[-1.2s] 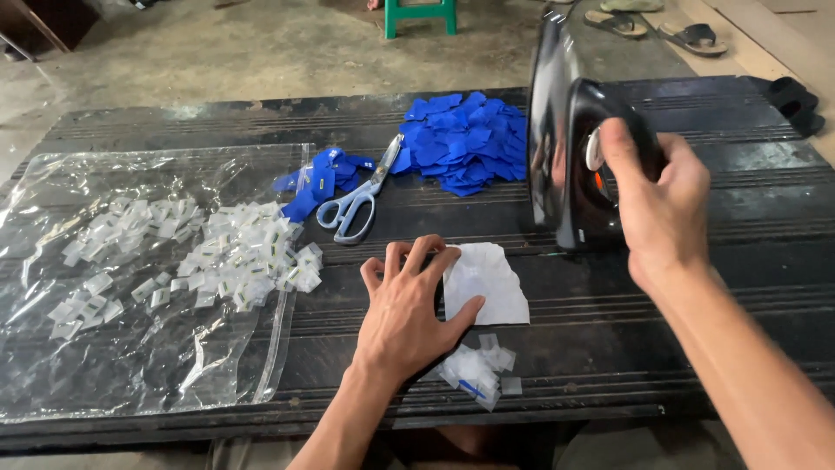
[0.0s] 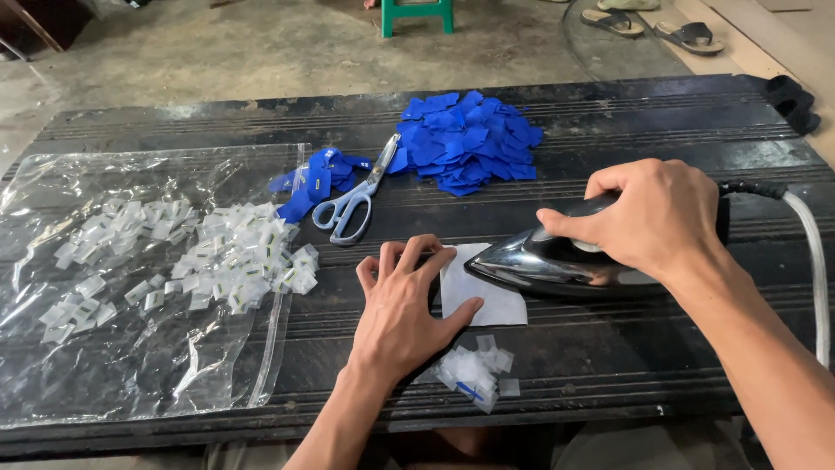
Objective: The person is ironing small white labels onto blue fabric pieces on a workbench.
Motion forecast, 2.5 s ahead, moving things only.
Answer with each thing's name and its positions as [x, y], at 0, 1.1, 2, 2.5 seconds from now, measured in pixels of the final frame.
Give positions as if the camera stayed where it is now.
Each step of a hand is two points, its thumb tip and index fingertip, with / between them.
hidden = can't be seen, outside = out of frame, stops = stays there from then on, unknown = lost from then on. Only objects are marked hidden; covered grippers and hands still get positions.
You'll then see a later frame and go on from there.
black electric clothes iron: [590, 253] [588, 257] [587, 258] [597, 206]
right hand: [539, 213]/[598, 225] [541, 222]/[595, 227] [536, 228]/[596, 234] [584, 149]/[616, 164]

